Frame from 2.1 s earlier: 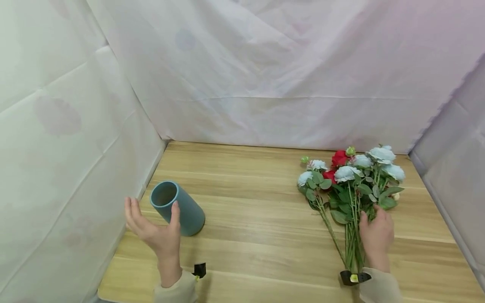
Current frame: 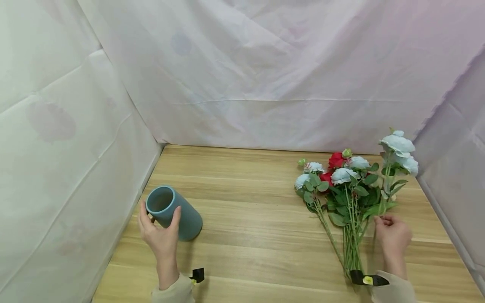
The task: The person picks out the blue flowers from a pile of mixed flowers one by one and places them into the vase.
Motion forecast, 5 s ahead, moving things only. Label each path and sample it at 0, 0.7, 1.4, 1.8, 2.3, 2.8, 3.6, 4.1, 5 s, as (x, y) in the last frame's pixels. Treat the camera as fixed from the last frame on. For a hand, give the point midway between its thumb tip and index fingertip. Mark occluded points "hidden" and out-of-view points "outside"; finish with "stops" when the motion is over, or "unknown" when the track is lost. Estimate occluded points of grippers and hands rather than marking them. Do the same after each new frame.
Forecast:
blue ceramic vase: (177, 213) (177, 214) (182, 211) (186, 209) (192, 208) (197, 207) (205, 205) (210, 204) (218, 202)
light blue flower stem: (393, 162) (387, 142) (368, 140) (362, 139) (358, 138) (354, 138) (353, 138) stops
left hand: (159, 207) (161, 206) (167, 203) (172, 201) (180, 199) (185, 198) (196, 196) (201, 195) (210, 192)
right hand: (383, 219) (365, 204) (349, 203) (345, 203) (342, 201) (337, 202) (335, 202) stops

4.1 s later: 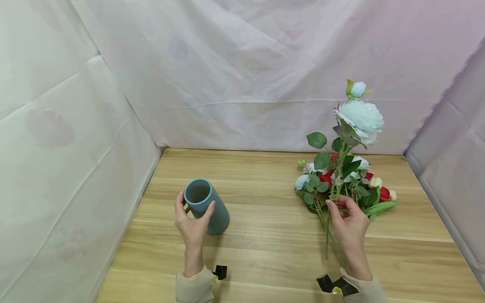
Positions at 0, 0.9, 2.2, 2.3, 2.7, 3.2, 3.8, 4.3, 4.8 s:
blue ceramic vase: (208, 206) (216, 204) (229, 202) (232, 201) (236, 199) (242, 199) stops
light blue flower stem: (349, 138) (345, 138) (341, 137) (340, 137) (337, 137) (331, 138) (324, 137) (312, 139) (308, 142)
left hand: (199, 197) (207, 195) (223, 191) (225, 191) (230, 190) (236, 188) (236, 192) (293, 210) (295, 212)
right hand: (332, 201) (330, 201) (325, 200) (325, 200) (323, 200) (318, 200) (310, 199) (301, 200) (296, 202)

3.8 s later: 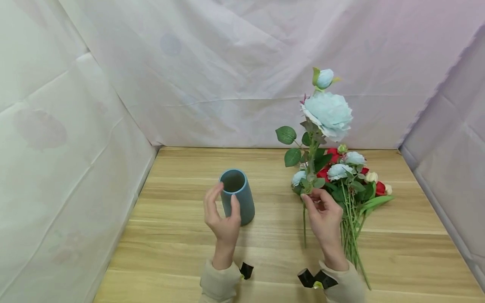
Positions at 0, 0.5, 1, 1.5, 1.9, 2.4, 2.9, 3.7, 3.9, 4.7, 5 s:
light blue flower stem: (318, 134) (306, 136) (303, 140) (297, 145) (294, 148) (288, 143) (277, 130) (253, 94) (242, 83) (212, 60) (204, 55)
left hand: (231, 191) (289, 207) (291, 209) (288, 210) (287, 209) (276, 205) (265, 196) (252, 180) (248, 175) (232, 157) (226, 153)
right hand: (306, 197) (296, 198) (292, 199) (290, 200) (289, 200) (292, 197) (295, 199) (306, 204) (310, 205) (323, 209) (326, 211)

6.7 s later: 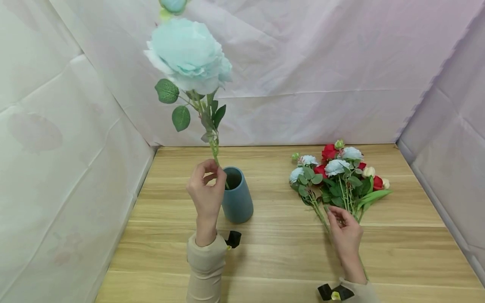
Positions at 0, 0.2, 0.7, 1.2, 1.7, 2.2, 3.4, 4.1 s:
light blue flower stem: (197, 87) (210, 86) (210, 84) (207, 88) (188, 94) (188, 102) (208, 121) (209, 129)
left hand: (217, 167) (218, 167) (217, 166) (216, 167) (216, 167) (219, 171) (229, 182) (230, 187)
right hand: (331, 211) (330, 213) (328, 219) (327, 222) stops

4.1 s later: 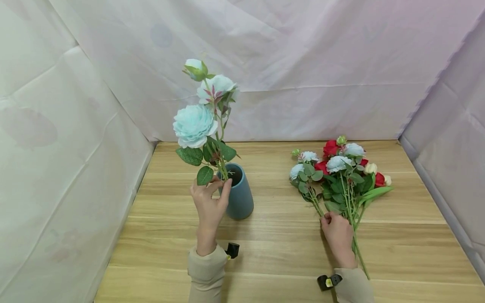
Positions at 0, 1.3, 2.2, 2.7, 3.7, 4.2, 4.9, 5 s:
light blue flower stem: (207, 127) (213, 133) (225, 133) stops
light blue flower stem: (303, 174) (303, 174) (303, 174) (303, 174) (307, 167) (307, 159) (305, 147) (306, 145)
left hand: (229, 185) (230, 186) (231, 187) (248, 203) (261, 209) unknown
right hand: (325, 221) (326, 221) (325, 220) (325, 220) (326, 212) (325, 208) (317, 202) (316, 201)

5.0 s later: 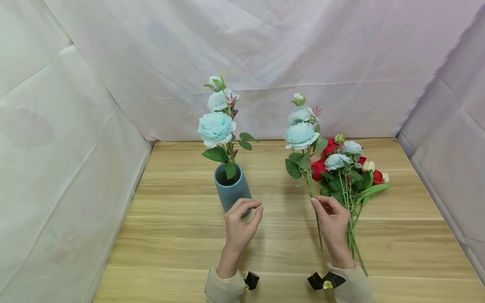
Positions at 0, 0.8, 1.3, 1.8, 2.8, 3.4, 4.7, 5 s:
light blue flower stem: (304, 143) (321, 137) (316, 137) (307, 140) (301, 140) (299, 140) (294, 144) (297, 145)
right hand: (315, 200) (312, 196) (306, 196) (300, 197) (290, 197) (286, 196) (281, 198) (280, 199)

